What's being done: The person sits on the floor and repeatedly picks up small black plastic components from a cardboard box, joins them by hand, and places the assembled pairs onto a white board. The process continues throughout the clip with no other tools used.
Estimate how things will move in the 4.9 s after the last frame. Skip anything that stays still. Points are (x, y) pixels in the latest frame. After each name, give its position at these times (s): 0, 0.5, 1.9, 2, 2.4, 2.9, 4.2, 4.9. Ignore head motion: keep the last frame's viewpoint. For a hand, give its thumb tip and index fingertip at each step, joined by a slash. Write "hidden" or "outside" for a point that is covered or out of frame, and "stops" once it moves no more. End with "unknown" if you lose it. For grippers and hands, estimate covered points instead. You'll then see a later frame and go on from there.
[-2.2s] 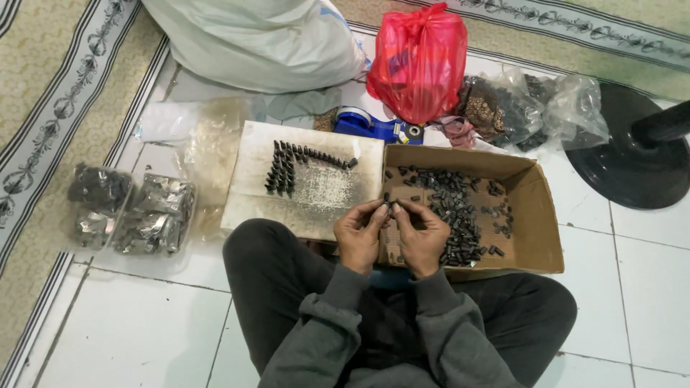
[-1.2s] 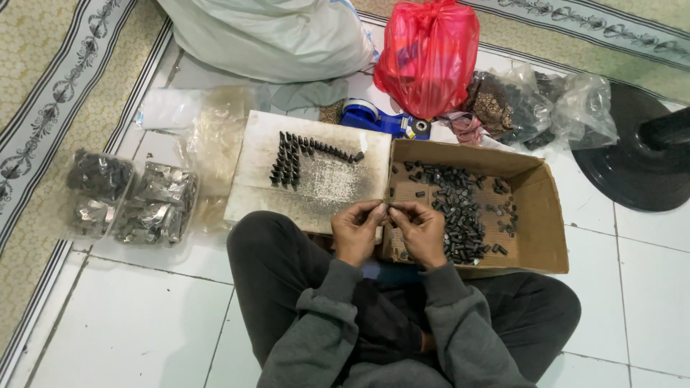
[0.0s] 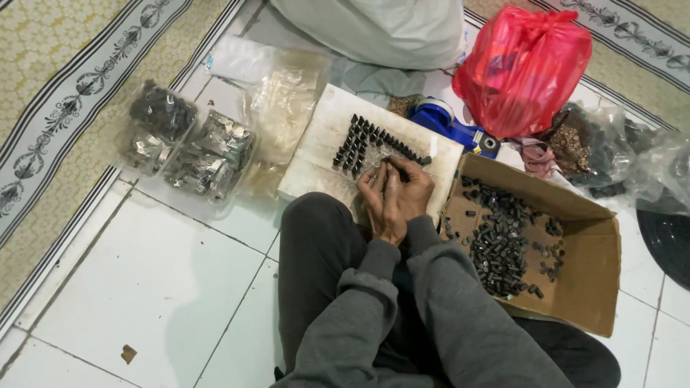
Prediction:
small black plastic cap: hidden hidden hidden hidden hidden (505, 209) (440, 213) (418, 200)
left hand: (396, 173)/(379, 167) (398, 171)/(375, 162) (489, 193)/(483, 183) (476, 194)/(475, 186) (467, 198)/(468, 192) (487, 206)/(479, 201) (437, 211)/(431, 203) (414, 201)/(407, 194)
right hand: (393, 167)/(391, 159) (375, 171)/(384, 161) (479, 203)/(479, 197) (475, 202)/(476, 196) (475, 207)/(477, 204) (510, 213)/(513, 213) (443, 219)/(442, 212) (419, 208)/(424, 203)

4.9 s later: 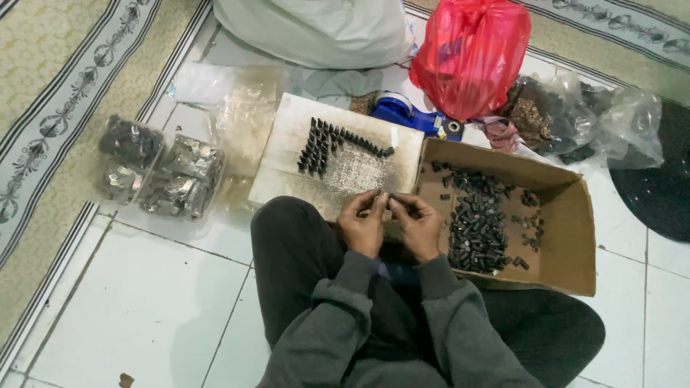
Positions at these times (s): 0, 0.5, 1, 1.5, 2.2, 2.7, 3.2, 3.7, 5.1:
small black plastic cap: (387, 194) (341, 160) (332, 160) (332, 159) hidden hidden hidden hidden hidden
small black plastic cap: hidden hidden hidden hidden hidden hidden hidden (461, 195) (411, 205)
left hand: (383, 196)/(375, 190) (364, 193)/(355, 181) (360, 185)/(347, 172) (359, 187)/(343, 174) (393, 198)/(387, 191) (441, 186)/(434, 167) (447, 156)/(446, 171) (458, 191)/(449, 185) (409, 207)/(408, 198)
right hand: (389, 202)/(393, 196) (355, 175)/(359, 170) (351, 179)/(359, 178) (346, 174)/(353, 171) (401, 200)/(408, 192) (455, 187)/(452, 180) (445, 197)/(447, 185) (465, 200)/(466, 195) (414, 214)/(415, 206)

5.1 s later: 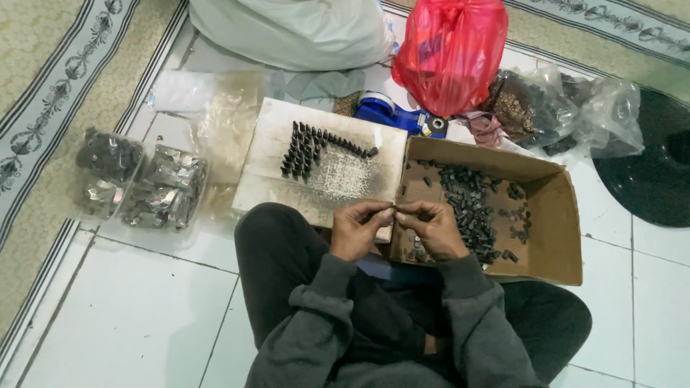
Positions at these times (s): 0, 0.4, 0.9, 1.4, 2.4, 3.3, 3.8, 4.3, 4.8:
small black plastic cap: (395, 208) (392, 204) (393, 213) (358, 194) (311, 168) hidden hidden hidden hidden
small black plastic cap: hidden hidden hidden hidden hidden hidden hidden (465, 182) (399, 199)
left hand: (391, 210)/(390, 201) (390, 208)/(389, 198) (388, 217)/(387, 207) (350, 200)/(346, 193) (338, 199)/(314, 184) (425, 205)/(433, 196) (426, 188)/(425, 185) (443, 184)/(438, 178) (394, 208)/(388, 198)
right hand: (397, 217)/(398, 208) (397, 212)/(396, 209) (395, 214)/(394, 214) (362, 197)/(364, 193) (332, 180)/(336, 176) (451, 199)/(453, 193) (443, 192)/(443, 189) (468, 188)/(471, 184) (406, 200)/(409, 194)

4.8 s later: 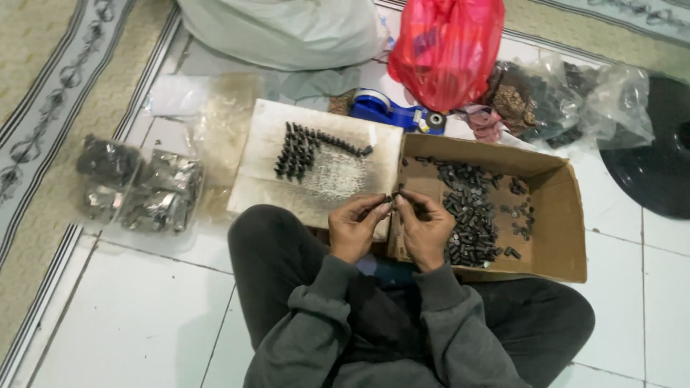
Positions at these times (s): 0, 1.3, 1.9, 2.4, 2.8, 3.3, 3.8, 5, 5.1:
small black plastic cap: (395, 196) (370, 192) (317, 176) (298, 166) (302, 168) hidden hidden hidden hidden
left hand: (388, 205)/(383, 195) (367, 197)/(364, 190) (316, 193)/(312, 188) (320, 197)/(300, 186) (326, 197)/(304, 184) (375, 212)/(375, 197) (416, 198)/(415, 192) (409, 186)/(401, 184) (415, 190)/(407, 186)
right hand: (402, 197)/(405, 190) (376, 197)/(376, 185) (326, 183)/(324, 171) (319, 176)/(323, 180) (320, 180)/(328, 186) (436, 187)/(437, 182) (444, 193)/(443, 186) (450, 194)/(453, 190) (444, 200)/(446, 192)

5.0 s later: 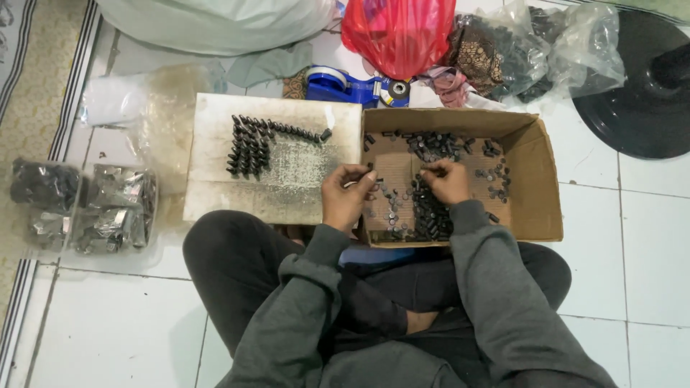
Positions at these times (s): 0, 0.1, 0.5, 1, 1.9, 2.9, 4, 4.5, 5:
small black plastic cap: hidden hidden hidden hidden hidden (347, 172) (353, 186) (360, 192) (331, 181)
left hand: (373, 173)/(366, 172) (380, 177)/(372, 173) (379, 180)/(375, 177) (375, 181)/(370, 178) (375, 180)/(369, 178) (338, 178)/(331, 170) (347, 190)/(341, 180) (357, 201)/(350, 191) (327, 187)/(318, 182)
right hand: (423, 170)/(427, 165) (418, 177)/(420, 168) (407, 199)/(405, 189) (397, 181)/(398, 171) (387, 217)/(387, 209) (349, 173)/(354, 166) (360, 183)/(358, 179) (369, 193)/(369, 195) (336, 183)/(339, 176)

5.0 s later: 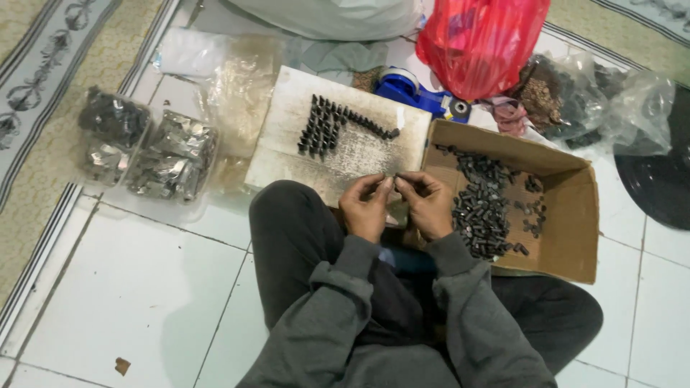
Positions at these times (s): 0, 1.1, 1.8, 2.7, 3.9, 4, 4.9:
small black plastic cap: (394, 177) (325, 158) hidden hidden hidden hidden hidden
left hand: (390, 182)/(381, 175) (354, 193)/(331, 175) (420, 210)/(427, 198) (431, 187)/(429, 182) (436, 183)/(435, 181) (436, 191)/(435, 188) (444, 182)/(439, 177)
right hand: (397, 180)/(400, 174) (345, 175)/(351, 171) (454, 213)/(458, 205) (444, 208)/(444, 207) (449, 204)/(451, 199) (452, 204)/(451, 199) (466, 187)/(470, 183)

